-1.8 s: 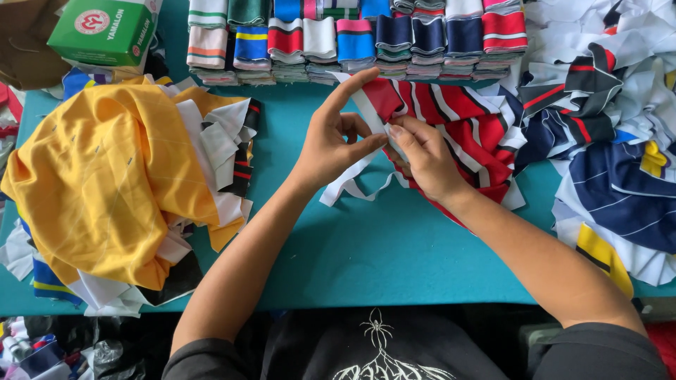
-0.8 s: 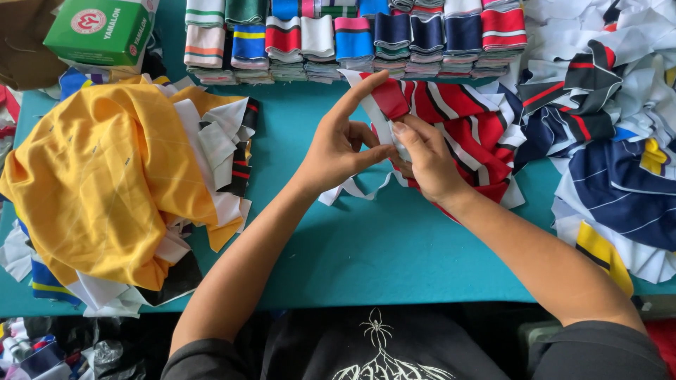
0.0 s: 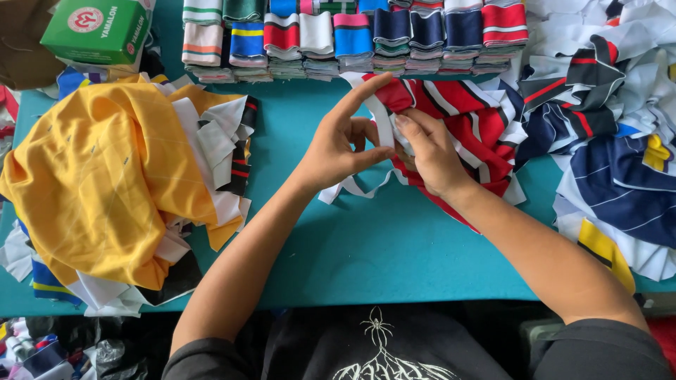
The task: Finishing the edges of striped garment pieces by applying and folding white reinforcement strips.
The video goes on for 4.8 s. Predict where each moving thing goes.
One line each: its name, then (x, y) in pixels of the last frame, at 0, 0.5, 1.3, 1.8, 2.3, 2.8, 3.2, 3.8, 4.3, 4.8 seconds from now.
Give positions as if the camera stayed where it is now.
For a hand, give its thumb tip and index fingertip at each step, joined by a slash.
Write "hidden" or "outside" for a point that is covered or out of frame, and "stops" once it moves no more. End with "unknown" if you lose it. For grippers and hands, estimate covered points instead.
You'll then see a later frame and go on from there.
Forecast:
red striped garment piece: (465, 132) (462, 132) (461, 129) (462, 132) (463, 132) (465, 132) (463, 131) (467, 132) (467, 135) (410, 150)
long white fabric strip: (382, 127) (366, 111) (370, 119) (376, 125) (376, 125) (382, 131) (380, 131) (385, 135) (375, 130) (344, 167)
white-wrapped thread snips: (402, 137) (393, 136) (395, 143) (397, 143) (397, 143) (401, 141) (401, 142) (401, 139) (394, 137) (419, 116)
left hand: (397, 151)/(390, 65) (376, 120)/(371, 81) (383, 131)/(372, 69) (390, 145)/(384, 78) (392, 146)/(382, 74) (397, 154)/(394, 78) (396, 153)/(390, 71) (398, 163)/(397, 85) (391, 152)/(384, 76) (325, 81)/(318, 83)
right hand: (392, 114)/(388, 133) (393, 121)/(383, 140) (390, 125)/(382, 140) (393, 125)/(386, 140) (392, 125)/(378, 135) (396, 120)/(386, 139) (393, 119)/(385, 140) (394, 121)/(387, 139) (395, 131)/(391, 147) (417, 125)/(414, 112)

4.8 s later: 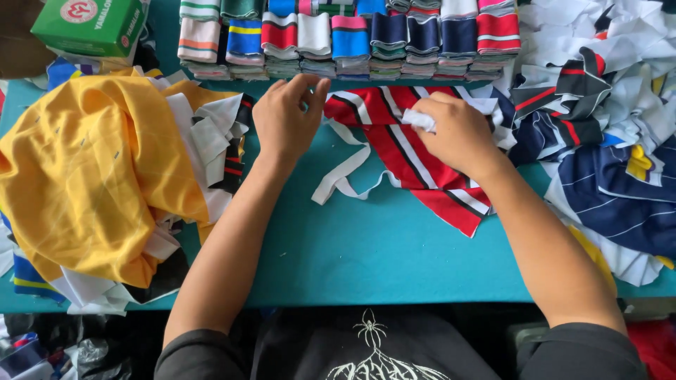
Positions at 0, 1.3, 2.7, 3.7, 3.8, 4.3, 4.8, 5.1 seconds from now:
red striped garment piece: (410, 153) (378, 142) (394, 113) (397, 116) (399, 114) (406, 121) (401, 127) (399, 118)
long white fabric strip: (343, 169) (335, 183) (298, 154) (326, 158) (332, 153) (345, 174) (348, 192) (354, 177)
white-wrapped thread snips: (418, 120) (425, 130) (479, 96) (458, 103) (459, 103) (454, 95) (450, 96) (447, 97)
left hand: (327, 83)/(320, 84) (256, 66)/(284, 77) (298, 104)/(314, 87) (326, 96)/(343, 75) (327, 98)/(340, 63) (355, 126)/(371, 91) (360, 175)/(376, 166) (366, 156)/(372, 148)
right hand: (417, 129)/(414, 116) (404, 153)/(420, 120) (480, 103)/(476, 92) (437, 113)/(457, 89) (441, 107)/(456, 87) (443, 95)/(458, 88) (444, 99)/(455, 89) (442, 102)/(453, 89)

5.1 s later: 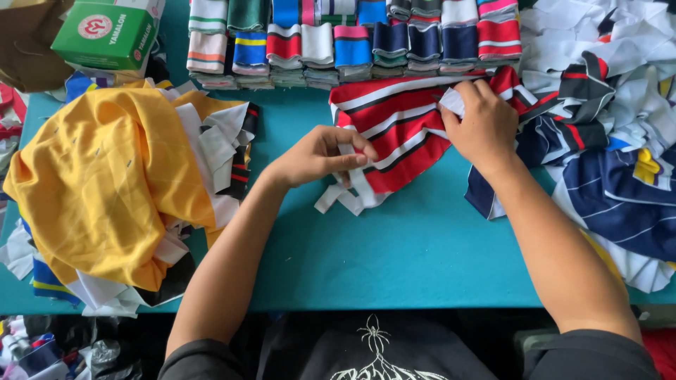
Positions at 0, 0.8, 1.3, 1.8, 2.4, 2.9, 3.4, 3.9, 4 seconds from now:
red striped garment piece: (404, 125) (413, 132) (418, 110) (417, 109) (421, 102) (427, 102) (449, 92) (443, 99) (443, 99)
long white fabric strip: (358, 184) (365, 185) (374, 166) (378, 160) (380, 172) (378, 165) (370, 151) (364, 125) (370, 120)
white-wrapped thread snips: (452, 102) (451, 128) (459, 99) (462, 100) (443, 120) (425, 136) (423, 121) (395, 143) (395, 143)
left hand: (369, 163)/(376, 154) (369, 162)/(378, 156) (382, 148)/(389, 138) (375, 131)/(378, 96) (388, 156)/(395, 112) (385, 139)/(370, 82) (375, 125)/(347, 73) (367, 114)/(367, 83) (377, 122)/(376, 88)
right hand: (446, 108)/(457, 95) (443, 132)/(454, 118) (452, 107)/(462, 88) (456, 100)/(464, 86) (439, 118)/(438, 107) (416, 132)/(410, 131) (411, 128)/(420, 102) (404, 137)/(383, 137) (405, 139)/(383, 140)

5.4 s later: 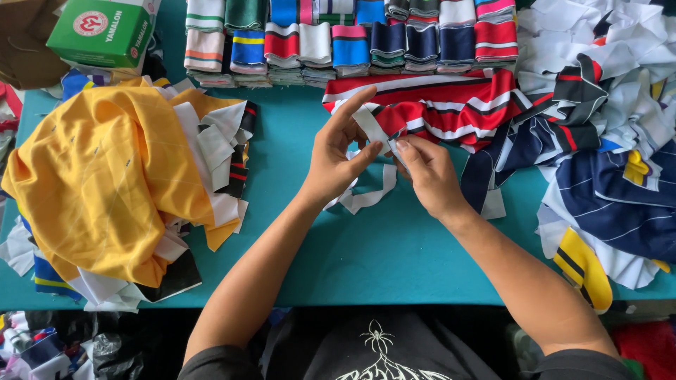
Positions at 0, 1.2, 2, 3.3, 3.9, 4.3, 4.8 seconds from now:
left hand: (379, 144)/(367, 90) (386, 153)/(377, 93) (389, 159)/(385, 94) (386, 147)/(380, 100) (388, 150)/(382, 103) (391, 155)/(386, 106) (389, 153)/(383, 101)
right hand: (404, 142)/(392, 161) (401, 140)/(403, 173) (402, 139)/(404, 172) (400, 142)/(405, 176) (399, 138)/(404, 175) (400, 141)/(403, 174) (395, 144)/(398, 176)

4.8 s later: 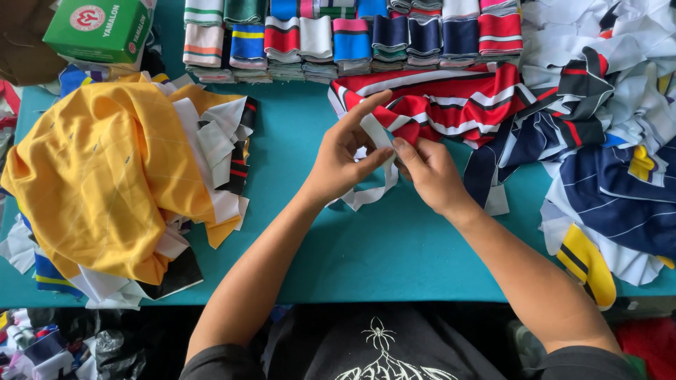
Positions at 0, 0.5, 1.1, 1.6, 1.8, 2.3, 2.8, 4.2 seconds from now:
red striped garment piece: (437, 102) (407, 99) (431, 105) (385, 39) (388, 57) (433, 107) (398, 88) (428, 98)
long white fabric strip: (378, 135) (346, 171) (335, 162) (295, 140) (326, 172) (324, 147) (336, 180) (370, 126)
white-wrapped thread snips: (397, 149) (472, 118) (528, 55) (516, 62) (505, 79) (508, 95) (468, 95) (395, 143)
left hand: (390, 148)/(385, 95) (309, 85)/(319, 67) (343, 107)/(345, 79) (254, 54)/(231, 21) (323, 103)/(329, 83) (407, 155)/(421, 148) (341, 77)/(334, 46) (378, 130)/(372, 79)
right hand: (397, 139)/(400, 172) (463, 127)/(466, 109) (517, 62)/(521, 39) (507, 57)/(519, 51) (480, 96)/(511, 48) (485, 107)/(501, 81) (438, 98)/(445, 83) (401, 132)/(382, 144)

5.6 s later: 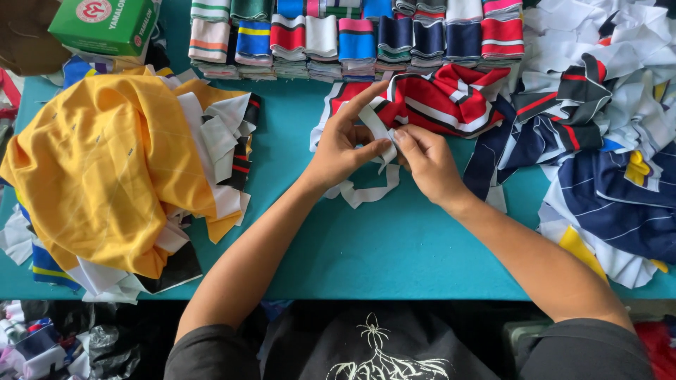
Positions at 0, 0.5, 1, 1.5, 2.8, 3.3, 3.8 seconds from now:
red striped garment piece: (433, 100) (435, 102) (436, 101) (435, 100) (434, 101) (412, 101) (413, 118)
long white fabric strip: (378, 131) (382, 134) (376, 125) (378, 126) (384, 132) (363, 125) (341, 161)
white-wrapped thread snips: (395, 139) (398, 138) (396, 139) (396, 138) (399, 140) (446, 111) (475, 105)
left hand: (393, 143)/(385, 80) (397, 151)/(391, 86) (381, 131)/(373, 86) (391, 136)/(381, 86) (399, 148)/(391, 89) (370, 130)/(347, 58) (340, 125)/(337, 95)
right hand: (400, 133)/(389, 147) (402, 132)/(394, 153) (400, 129)/(393, 152) (400, 129)/(396, 157) (401, 126)/(401, 156) (432, 117)/(449, 93) (465, 111)/(457, 92)

